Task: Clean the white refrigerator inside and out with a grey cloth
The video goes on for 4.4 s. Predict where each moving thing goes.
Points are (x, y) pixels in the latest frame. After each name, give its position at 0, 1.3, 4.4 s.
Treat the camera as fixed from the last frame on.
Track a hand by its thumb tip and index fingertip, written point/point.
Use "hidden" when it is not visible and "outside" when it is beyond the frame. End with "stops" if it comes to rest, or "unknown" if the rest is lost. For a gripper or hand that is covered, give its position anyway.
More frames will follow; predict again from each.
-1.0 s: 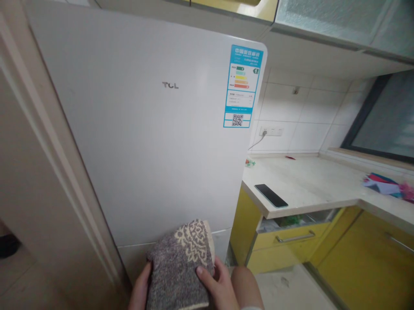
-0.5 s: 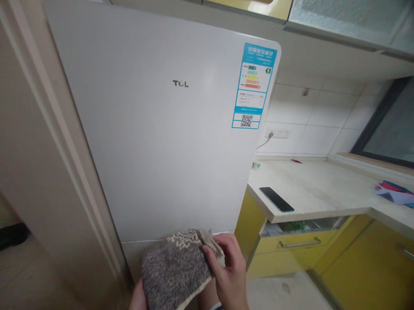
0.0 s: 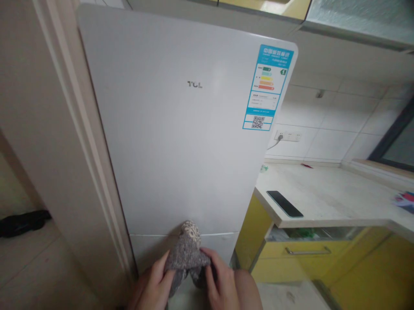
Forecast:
grey patterned cloth: (187, 255) (190, 273) (185, 244)
right hand: (206, 266)/(199, 250) (227, 247)/(227, 235) (247, 236)/(245, 235)

